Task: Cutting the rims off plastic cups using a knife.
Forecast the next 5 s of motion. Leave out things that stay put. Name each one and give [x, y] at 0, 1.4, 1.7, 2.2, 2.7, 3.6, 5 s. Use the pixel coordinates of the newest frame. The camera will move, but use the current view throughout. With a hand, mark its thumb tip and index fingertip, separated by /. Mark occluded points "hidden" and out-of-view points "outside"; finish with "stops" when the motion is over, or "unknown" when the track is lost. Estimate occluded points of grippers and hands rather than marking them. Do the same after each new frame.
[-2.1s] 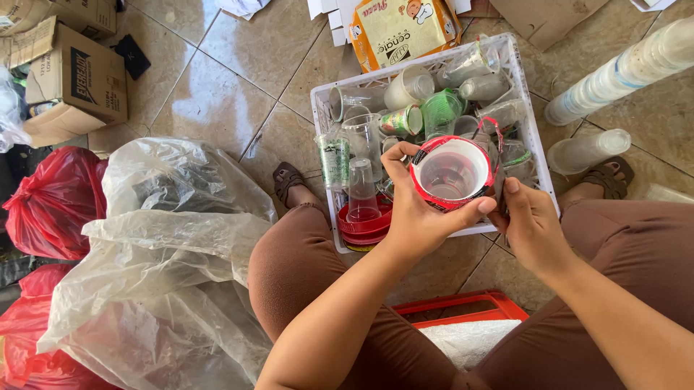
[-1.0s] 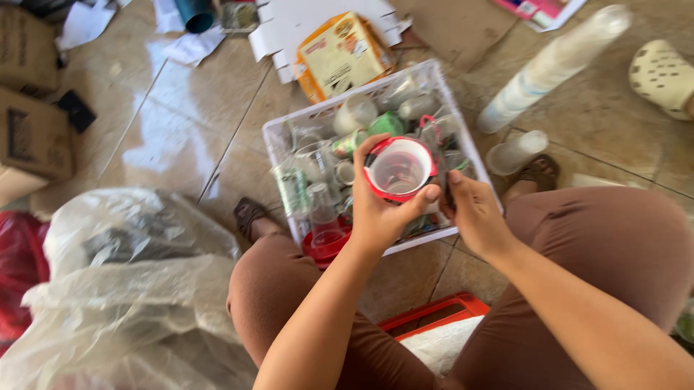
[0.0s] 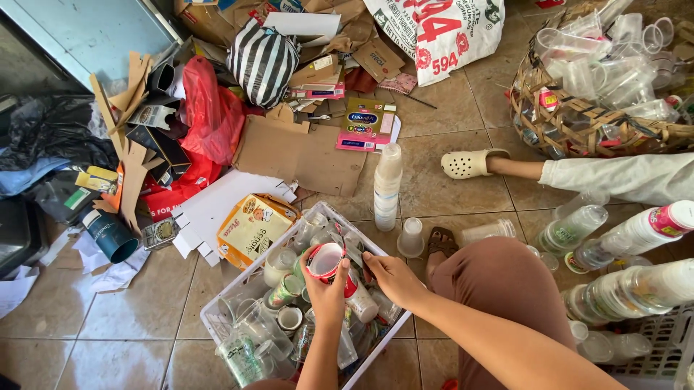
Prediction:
stack of red-rimmed plastic cups: [339, 277] [338, 299] [330, 310] [314, 305] [298, 289] [295, 286] [301, 282]
metal knife: [361, 255] [349, 273] [348, 282] [340, 281] [347, 279] [353, 280] [353, 268]
left hand: [346, 262]/[319, 248] [339, 284]/[315, 267] [334, 295]/[308, 279] [325, 294]/[295, 282] [318, 292]/[287, 272] [314, 293]/[284, 269] [324, 294]/[287, 264]
right hand: [366, 255]/[371, 285] [359, 270]/[368, 299] [354, 276]/[364, 308] [346, 274]/[353, 306] [351, 274]/[369, 304] [354, 273]/[371, 303] [357, 265]/[364, 289]

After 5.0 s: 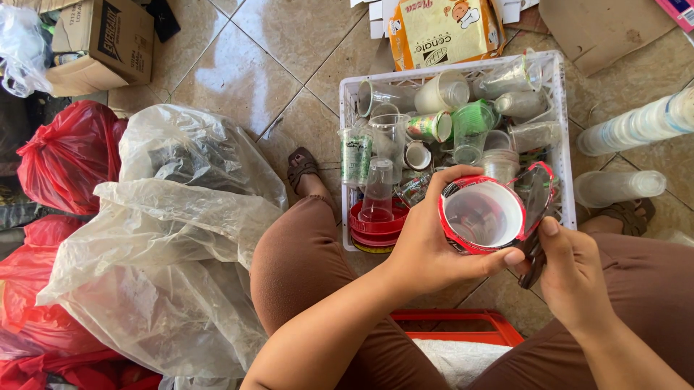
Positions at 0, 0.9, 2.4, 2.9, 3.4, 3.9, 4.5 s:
stack of red-rimmed plastic cups: [481, 216] [453, 205] [462, 203] [483, 204] [517, 220] [519, 217] [510, 205]
metal knife: [537, 222] [511, 229] [518, 221] [541, 211] [583, 205] [585, 202] [572, 196]
left hand: [508, 263]/[476, 171] [488, 247]/[448, 159] [461, 228]/[427, 154] [490, 234]/[456, 162] [532, 259]/[496, 171] [521, 243]/[490, 172] [512, 230]/[481, 162]
right hand: [550, 225]/[526, 254] [530, 229]/[518, 268] [534, 220]/[516, 259] [555, 213]/[523, 243] [599, 202]/[556, 231] [606, 201]/[556, 233] [588, 203]/[546, 226]

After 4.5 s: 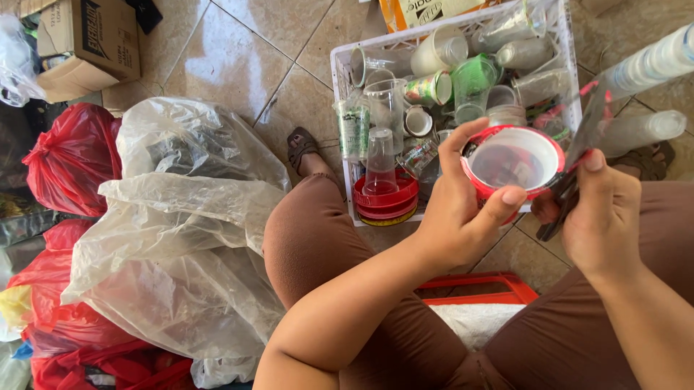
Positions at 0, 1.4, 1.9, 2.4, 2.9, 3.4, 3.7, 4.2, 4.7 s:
stack of red-rimmed plastic cups: [510, 167] [457, 142] [480, 157] [506, 173] [505, 170] [487, 161] [473, 152] [451, 141] [463, 138]
metal knife: [578, 152] [536, 177] [558, 181] [580, 179] [565, 183] [544, 180] [529, 179] [513, 183] [521, 173]
left hand: [513, 192]/[477, 124] [454, 170]/[415, 106] [487, 205]/[430, 131] [516, 221]/[463, 142] [512, 216]/[466, 145] [493, 207]/[440, 137] [478, 196]/[424, 127] [450, 178]/[402, 118] [474, 170]/[425, 108]
right hand: [596, 157]/[553, 187] [557, 174]/[523, 209] [578, 178]/[534, 201] [592, 185]/[550, 208] [581, 184]/[536, 189] [562, 183]/[532, 217] [550, 177]/[516, 211] [532, 181]/[513, 219] [541, 174]/[518, 212]

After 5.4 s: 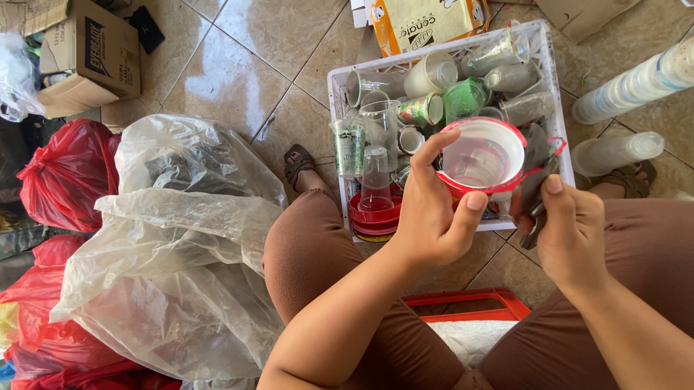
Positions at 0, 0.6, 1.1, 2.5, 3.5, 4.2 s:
stack of red-rimmed plastic cups: [480, 160] [485, 159] [474, 156] [439, 146] [456, 152] [484, 160]
metal knife: [535, 182] [542, 180] [531, 182] [497, 186] [524, 191] [549, 172]
left hand: [478, 194]/[450, 135] [491, 202]/[452, 139] [481, 196]/[439, 136] [430, 181]/[406, 126] [475, 171]/[438, 126] [507, 188]/[475, 142]
right hand: [555, 179]/[520, 211] [562, 178]/[524, 208] [549, 182]/[514, 212] [517, 188]/[498, 226] [539, 176]/[510, 212] [569, 169]/[526, 198]

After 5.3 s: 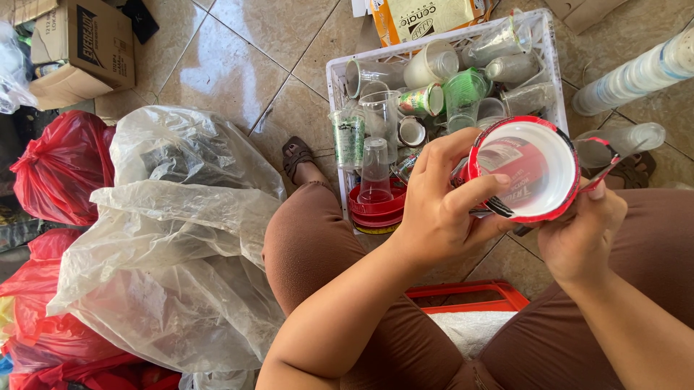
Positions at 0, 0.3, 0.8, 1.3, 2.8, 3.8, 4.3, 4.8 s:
stack of red-rimmed plastic cups: [518, 170] [510, 161] [487, 145] [460, 138] [487, 144] [498, 146] [488, 138] [474, 130]
metal knife: [564, 202] [550, 200] [541, 178] [519, 181] [553, 165] [556, 163] [545, 162] [533, 162]
left hand: [517, 212]/[502, 172] [517, 206]/[487, 168] [504, 187]/[460, 148] [485, 168]/[431, 143] [508, 183]/[470, 150] [516, 184]/[485, 158] [506, 171]/[467, 145] [498, 157]/[456, 136]
right hand: [598, 183]/[563, 200] [584, 176]/[540, 185] [561, 170]/[521, 200] [536, 174]/[508, 212] [574, 163]/[531, 197] [575, 163]/[528, 194] [567, 157]/[527, 192] [550, 160]/[524, 196]

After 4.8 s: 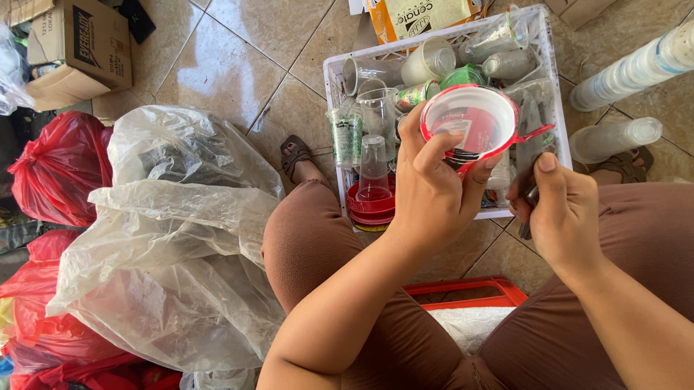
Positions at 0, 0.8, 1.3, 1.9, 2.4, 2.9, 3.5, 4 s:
stack of red-rimmed plastic cups: [470, 129] [469, 122] [495, 129] [511, 137] [513, 138] [507, 132] [463, 109] [477, 112]
metal knife: [528, 160] [527, 160] [545, 166] [555, 170] [556, 171] [551, 172] [539, 165] [531, 152]
left hand: [493, 155]/[451, 135] [493, 154]/[456, 124] [504, 165]/[498, 134] [517, 175]/[519, 149] [511, 169]/[524, 151] [509, 163]/[517, 140] [482, 130]/[455, 103] [494, 154]/[466, 127]
right hand: [546, 158]/[520, 195] [544, 155]/[516, 196] [567, 147]/[527, 183] [578, 153]/[530, 174] [578, 155]/[529, 172] [573, 152]/[539, 203] [552, 153]/[525, 208] [594, 126]/[507, 117]

